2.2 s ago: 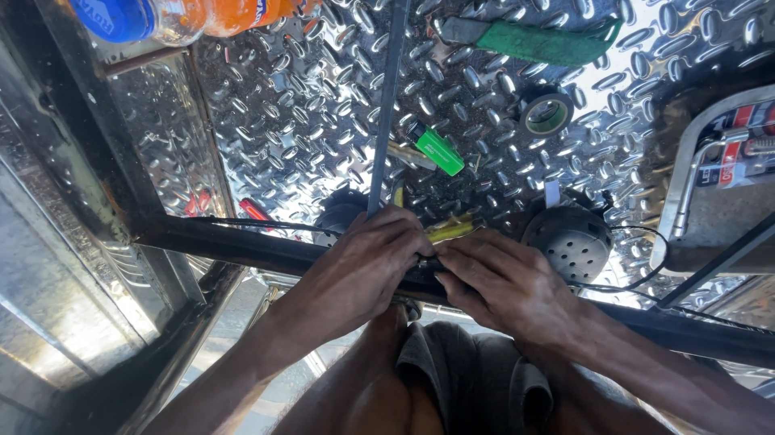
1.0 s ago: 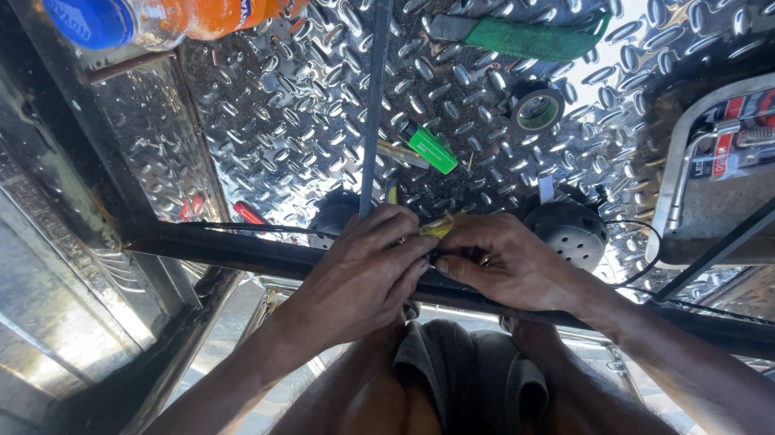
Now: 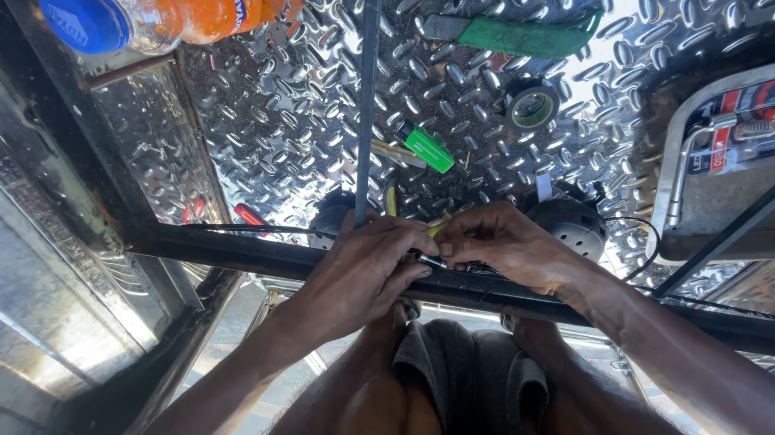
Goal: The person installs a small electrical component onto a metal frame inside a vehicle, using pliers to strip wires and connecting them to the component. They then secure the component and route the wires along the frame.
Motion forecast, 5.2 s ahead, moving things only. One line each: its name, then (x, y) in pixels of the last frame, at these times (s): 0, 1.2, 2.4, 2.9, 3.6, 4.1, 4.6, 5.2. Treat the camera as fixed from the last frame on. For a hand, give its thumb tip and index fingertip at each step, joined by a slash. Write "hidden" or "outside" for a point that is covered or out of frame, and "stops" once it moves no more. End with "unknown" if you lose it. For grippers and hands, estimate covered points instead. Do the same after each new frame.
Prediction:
left hand: (425, 273)/(430, 254) (413, 264)/(424, 246) (404, 261)/(435, 243) (403, 258)/(434, 240) (413, 266)/(425, 243) (408, 262)/(422, 231) (384, 256)/(427, 241) (410, 263)/(425, 246)
right hand: (445, 258)/(440, 259) (441, 264)/(430, 248) (436, 263)/(426, 253) (432, 268)/(422, 244) (437, 248)/(418, 242) (435, 265)/(437, 258) (435, 261)/(421, 244) (424, 279)/(423, 231)

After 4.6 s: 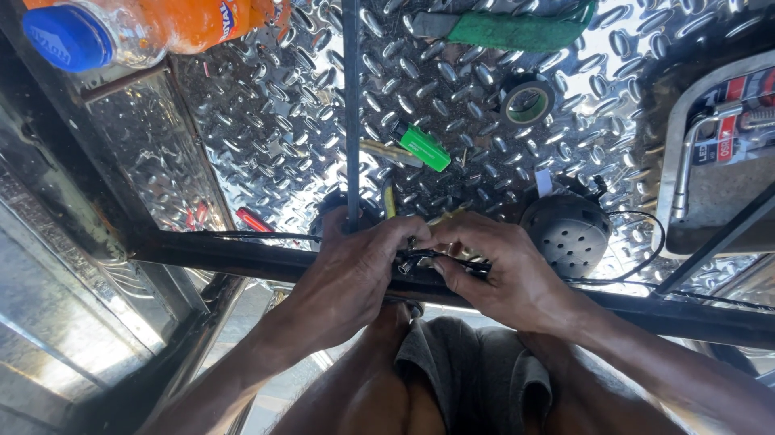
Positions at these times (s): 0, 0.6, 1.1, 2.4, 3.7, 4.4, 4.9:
small black and silver electrical socket: (414, 259) (422, 256) (411, 248) outside outside (676, 392) (716, 372)
thin black wire with red end: (664, 231) (666, 233) (667, 234) (718, 307) hidden (690, 251) (700, 257)
left hand: (382, 259)/(423, 244) (408, 266)/(422, 249) (397, 261)/(402, 225) (446, 288)/(454, 250) (694, 328)/(685, 301) (668, 334)/(713, 303) (655, 339)/(670, 306)
right hand: (433, 263)/(418, 246) (422, 281)/(420, 233) (413, 265)/(400, 243) outside outside (662, 387)/(651, 365) (654, 271)/(705, 234)

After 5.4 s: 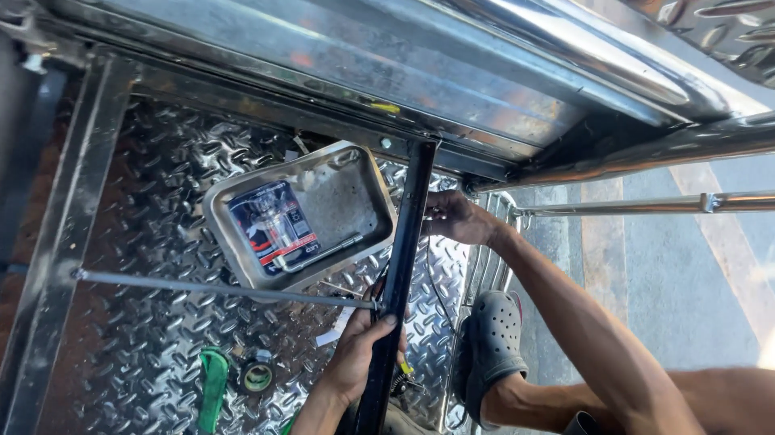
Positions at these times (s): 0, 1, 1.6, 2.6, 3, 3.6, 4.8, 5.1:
small black and silver electrical socket: (434, 214) (439, 220) (485, 211) (445, 186) (452, 185) (442, 238) (430, 190) (437, 191)
thin black wire with red end: (436, 290) (474, 292) (520, 320) (521, 258) (515, 260) (523, 244) (527, 227) (532, 224)
left hand: (395, 318)/(406, 310) (389, 238)/(389, 209) (419, 239)/(423, 223) (404, 224)/(409, 206) (403, 176)/(408, 173) (408, 176)/(407, 166) (417, 189)/(415, 169) (416, 190)/(414, 179)
right hand: (416, 231)/(401, 219) (436, 213)/(434, 196) (471, 222)/(472, 216) (446, 184)/(432, 181) (454, 176)/(444, 180) (456, 223)/(450, 218) (435, 196)/(434, 178) (440, 196)/(440, 178)

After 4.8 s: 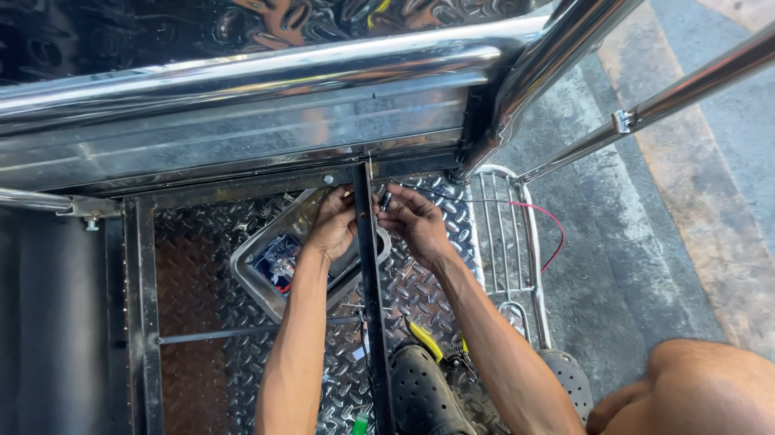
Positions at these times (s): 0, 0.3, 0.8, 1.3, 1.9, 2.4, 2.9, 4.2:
thin black wire with red end: (496, 201) (498, 198) (502, 198) (498, 198) (498, 196) (510, 194) stops
left hand: (372, 204)/(366, 187) (374, 205)/(369, 196) (384, 209)/(379, 200) (381, 208)/(376, 208) (371, 208)/(375, 211) (374, 210)/(360, 192) (367, 204)/(366, 199) (373, 211)/(370, 207)
right hand: (389, 205)/(388, 188) (389, 204)/(389, 187) (386, 206)/(389, 189) (381, 208)/(382, 195) (376, 208)/(379, 197) (397, 200)/(401, 185) (377, 204)/(382, 191) (369, 201)/(374, 189)

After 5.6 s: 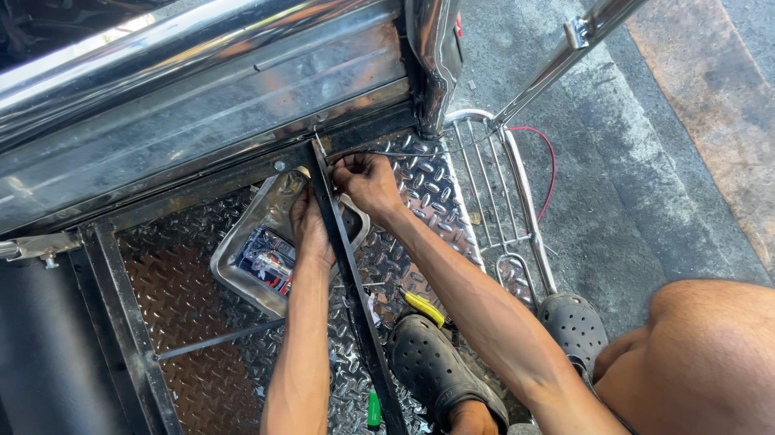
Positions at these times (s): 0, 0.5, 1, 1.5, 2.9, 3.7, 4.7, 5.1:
small black and silver electrical socket: (333, 173) (335, 176) (336, 174) (340, 181) (342, 189) (335, 185) (349, 198) (353, 204)
thin black wire with red end: (478, 140) (486, 140) (486, 139) (483, 137) (481, 139) (481, 142) (455, 156) (427, 175)
left hand: (319, 183)/(325, 186) (338, 186)/(324, 181) (338, 182)/(335, 181) (335, 179)/(334, 177) (338, 187)/(334, 184) (329, 199)/(328, 191) stops
right hand: (333, 174)/(329, 168) (340, 173)/(334, 173) (337, 178)/(349, 162) (337, 177)/(338, 176) (336, 179)/(345, 178) (336, 187)/(335, 184) (348, 203)/(349, 192) (343, 198)/(341, 198)

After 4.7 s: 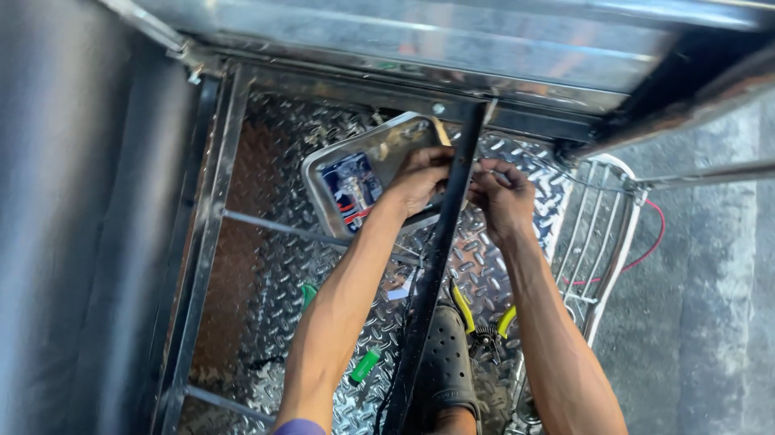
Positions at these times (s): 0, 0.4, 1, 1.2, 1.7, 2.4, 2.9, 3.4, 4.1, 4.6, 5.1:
small black and silver electrical socket: (477, 170) (480, 178) (486, 176) (486, 174) (487, 140) (481, 142) (480, 173) (476, 179) (473, 183) (473, 178) (483, 173)
thin black wire with red end: (612, 188) (580, 190) (587, 191) (604, 190) (628, 183) (612, 173) (619, 182) (605, 187) (577, 188) (580, 190) (607, 186)
left hand: (467, 166)/(465, 155) (464, 165)/(458, 142) (455, 169)/(460, 161) (458, 174)/(463, 166) (474, 157)/(472, 156) (477, 157)/(472, 159) (469, 171)/(471, 165) (439, 209)/(448, 167) (444, 204)/(440, 172) (440, 166)/(444, 161) (468, 159)/(473, 162)
right hand: (475, 174)/(479, 165) (474, 167)/(473, 166) (479, 164)/(478, 163) (477, 165)/(476, 162) (490, 130)/(483, 136) (486, 122)/(479, 129) (487, 149)/(478, 154) (466, 168)/(462, 158) (458, 164)/(458, 161) (459, 164)/(463, 163) (473, 176)/(467, 168)

